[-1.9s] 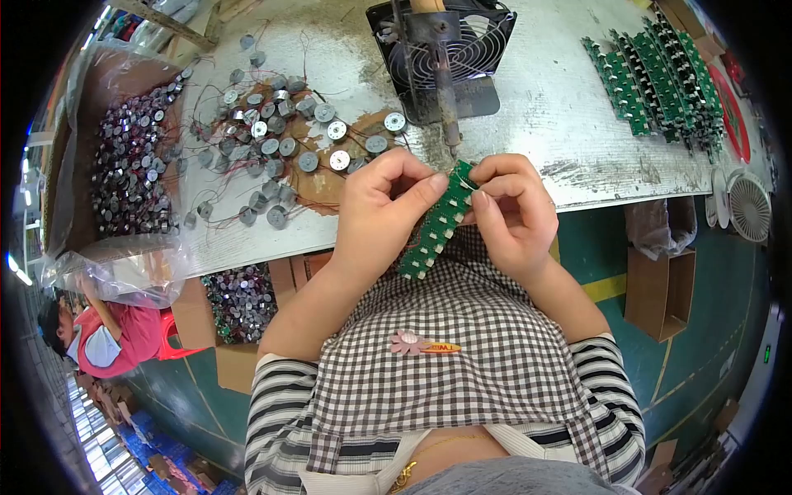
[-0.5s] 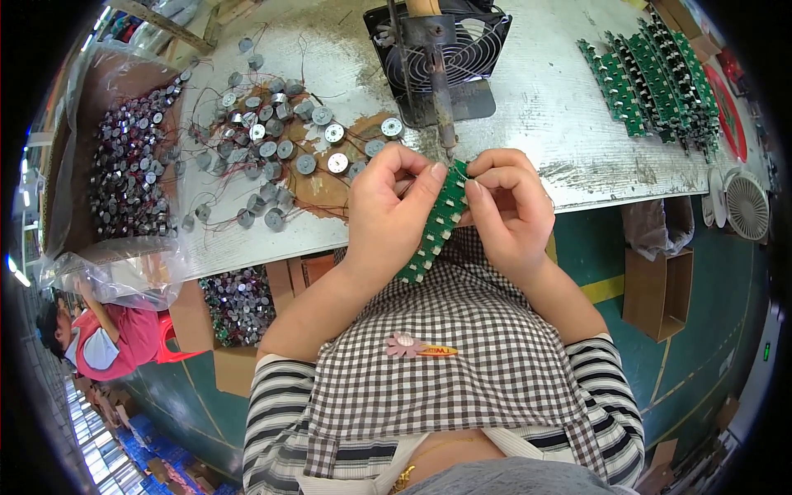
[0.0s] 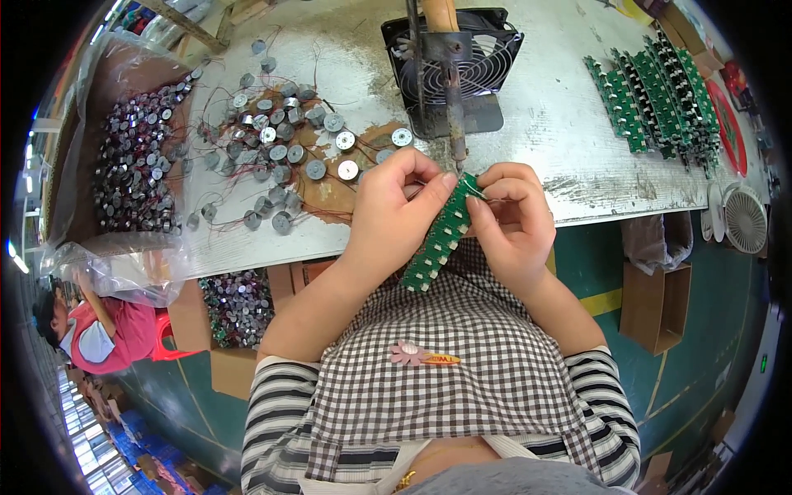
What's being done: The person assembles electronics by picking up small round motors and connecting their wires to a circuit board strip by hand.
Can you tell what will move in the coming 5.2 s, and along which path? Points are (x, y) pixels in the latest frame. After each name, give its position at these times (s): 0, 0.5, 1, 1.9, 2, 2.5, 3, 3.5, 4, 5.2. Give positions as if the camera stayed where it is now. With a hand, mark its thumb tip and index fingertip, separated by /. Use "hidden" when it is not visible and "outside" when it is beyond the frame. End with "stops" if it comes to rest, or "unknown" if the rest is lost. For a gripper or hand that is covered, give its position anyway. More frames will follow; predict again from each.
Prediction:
green circuit board strip: (442, 234) (440, 234) (464, 241) (325, 241) (326, 238) (312, 220) (301, 229) (319, 221) (333, 245) hidden
thin solder wire: (474, 191) (472, 197) (504, 198) hidden hidden hidden (348, 272) (353, 269) (370, 294) hidden
left hand: (448, 175)/(437, 181) (447, 180)/(437, 184) (410, 292)/(430, 277) (293, 211)/(313, 226) (293, 211)/(311, 222) (280, 203)/(299, 205) (274, 205)/(296, 201) (294, 211)/(310, 200) (314, 237)/(338, 226) (399, 298)/(422, 272)
right hand: (471, 202)/(484, 194) (466, 202)/(481, 197) (491, 203)/(503, 198) (314, 206)/(326, 206) (322, 210)/(332, 211) (314, 208)/(320, 203) (300, 223)/(315, 223) (333, 241)/(333, 225) (339, 264)/(347, 255) (609, 148)/(612, 140)

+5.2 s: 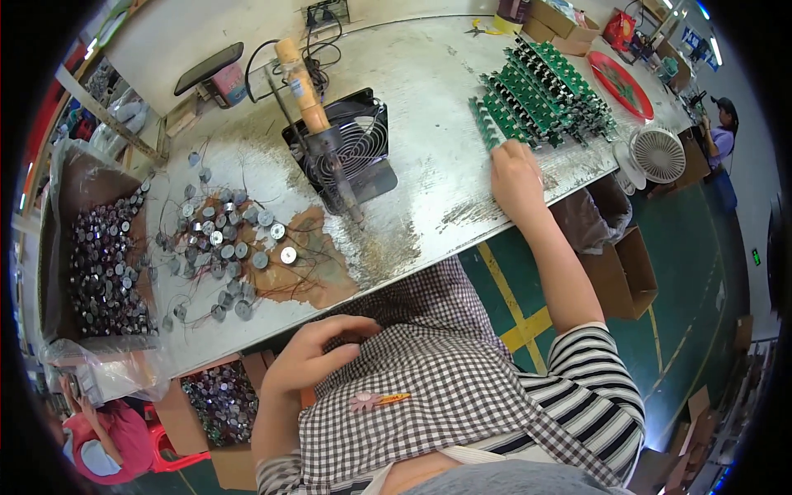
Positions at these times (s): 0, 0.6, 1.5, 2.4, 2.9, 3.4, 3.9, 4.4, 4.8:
green circuit board strip: (488, 129) (408, 222) (405, 220) (394, 217) (386, 236) (398, 197) (390, 188) (389, 189) (389, 195)
thin solder wire: hidden (436, 281) hidden (430, 247) (402, 256) (400, 244) (388, 239) (385, 243) (386, 248)
small round motor with wires: (288, 255) (288, 255) (275, 230) (376, 318) (345, 314) (353, 300) (357, 299) (357, 299) hidden
left hand: (353, 349)/(366, 322) (411, 261)/(414, 272) (289, 266)/(298, 242) (380, 268)/(387, 267) (342, 262)/(344, 262) (359, 246)/(361, 248) (355, 234)/(354, 240) (353, 237)/(352, 243) (354, 242)/(353, 245)
right hand: (497, 162)/(497, 154) (427, 262)/(426, 255) (413, 262)/(420, 259) (401, 261)/(392, 240) (408, 263)/(410, 261) (404, 249)/(410, 246) (395, 244)/(401, 239) (391, 246)/(399, 242) (393, 252)/(400, 248)

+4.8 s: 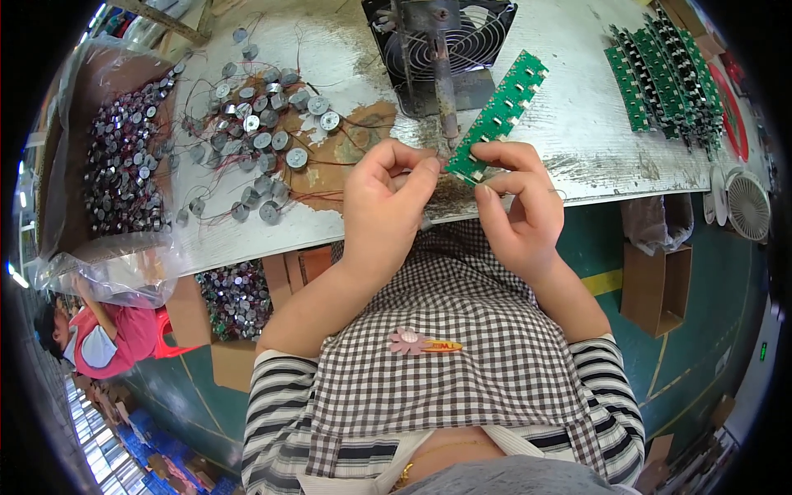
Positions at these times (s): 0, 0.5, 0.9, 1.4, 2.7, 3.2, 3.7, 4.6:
green circuit board strip: (497, 118) (497, 112) (497, 118) (506, 151) (490, 140) (494, 128) (494, 128) (492, 138)
thin solder wire: (473, 181) (473, 170) (473, 178) (499, 171) (472, 181) (471, 170) (471, 176) (479, 168)
small round motor with wires: (329, 120) (329, 120) (329, 120) (333, 123) (396, 142) hidden hidden (394, 140)
left hand: (434, 161)/(431, 164) (443, 166)/(438, 166) (443, 171)/(436, 173) (329, 127)/(339, 103) (431, 180)/(425, 184) (440, 163)/(435, 165) (442, 164)/(436, 168) (447, 172)/(437, 173)
right hand: (479, 188)/(491, 186) (479, 178)/(491, 176) (478, 185)/(491, 184) (514, 174)/(515, 179) (479, 185)/(489, 183) (481, 176)/(492, 177) (478, 179)/(490, 178) (484, 172)/(495, 174)

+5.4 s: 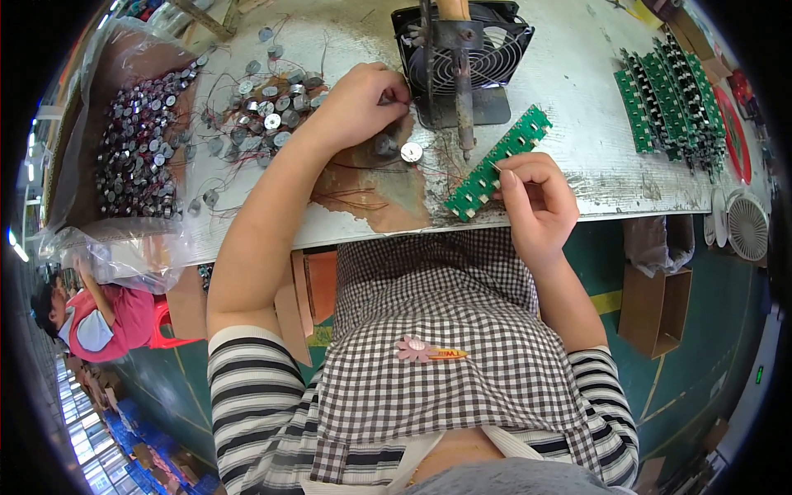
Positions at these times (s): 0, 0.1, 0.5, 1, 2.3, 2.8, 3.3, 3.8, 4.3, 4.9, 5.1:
green circuit board strip: (499, 163) (498, 164) (501, 165) (494, 161) (493, 157) (488, 161) (487, 160) (488, 179) (484, 178) stops
thin solder wire: (499, 170) (498, 170) (501, 174) (484, 184) (481, 182) (480, 179) (475, 180) (503, 173) (498, 174) (481, 185) (479, 184)
small round motor with wires: hidden hidden hidden (420, 227) hidden hidden hidden (369, 156) (369, 156) hidden hidden
small round motor with wires: hidden hidden (327, 104) (327, 104) (327, 104) (327, 104) (327, 104) (321, 92) (316, 81) hidden hidden
left hand: (401, 111)/(399, 100) (396, 104)/(396, 95) (304, 101)/(303, 91) (439, 176)/(436, 178) (458, 174)/(452, 178) (457, 181)/(453, 178) (455, 176)/(447, 179) (374, 101)/(374, 82) (303, 47)/(307, 41) (449, 187)/(442, 185) (456, 184)/(448, 184)
right hand: (505, 176)/(510, 179) (504, 176)/(510, 180) (506, 180)/(515, 184) (491, 190)/(501, 189) (486, 184)/(496, 184) (485, 186)/(496, 185) (481, 185)/(491, 183) (509, 178)/(513, 181) (503, 181)/(510, 184) (488, 190)/(497, 189) (487, 189)/(495, 188)

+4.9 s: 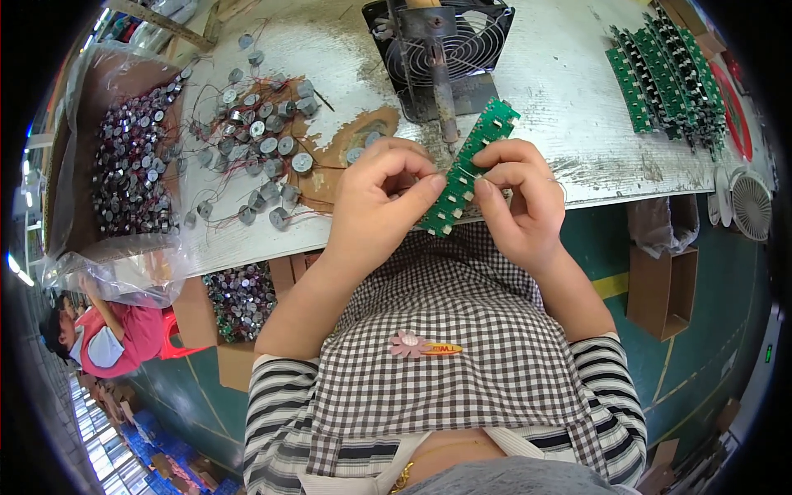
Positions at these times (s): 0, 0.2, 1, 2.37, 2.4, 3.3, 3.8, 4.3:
green circuit board strip: (468, 168) (469, 164) (467, 167) (463, 177) (462, 176) (458, 179) stops
thin solder wire: (471, 176) (469, 175) (468, 172) (495, 167) (494, 168) (468, 172) (464, 180) (461, 163)
small round motor with wires: (302, 163) (302, 163) (302, 163) (304, 197) (312, 206) hidden hidden hidden
left hand: (437, 181)/(430, 179) (445, 176)/(437, 178) (446, 169)/(441, 169) (306, 138)/(308, 138) (322, 148)/(325, 148) (440, 167)/(438, 168) (443, 174)/(440, 175) (445, 168)/(440, 168)
right hand: (479, 180)/(488, 179) (477, 180)/(486, 179) (476, 179)/(485, 178) (502, 167)/(508, 169) (501, 169)/(507, 170) (478, 177)/(487, 175) (473, 184)/(485, 182) (472, 171)/(482, 169)

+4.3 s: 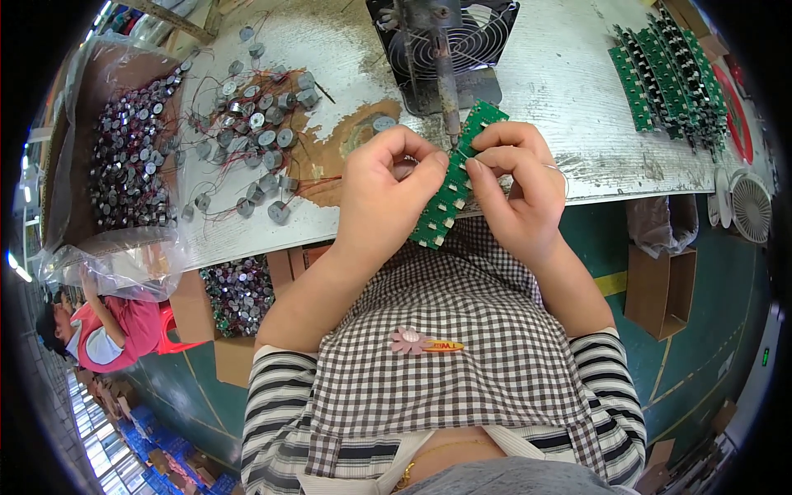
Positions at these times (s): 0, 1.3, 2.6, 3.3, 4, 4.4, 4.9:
green circuit board strip: (457, 176) (451, 194) (452, 184) (449, 196) (447, 194) (449, 200) (455, 198)
thin solder wire: (463, 156) (486, 146) (464, 152) (466, 160) (463, 153) (467, 162) (483, 154)
small round motor with wires: (278, 213) (271, 174) hidden hidden hidden hidden (368, 191)
small round motor with wires: hidden hidden (275, 178) (275, 178) (275, 178) (275, 178) (330, 196)
left hand: (446, 161)/(441, 161) (254, 132)/(257, 126) (440, 157)/(436, 157) (440, 167)/(435, 164) (438, 159)/(437, 156) (433, 166)/(428, 151) (295, 172)/(296, 164)
right hand: (474, 165)/(483, 162) (488, 149)/(494, 154) (474, 163)/(481, 160) (472, 169)/(479, 164) (469, 163)/(478, 161) (474, 168)/(480, 166) (489, 157)/(496, 161)

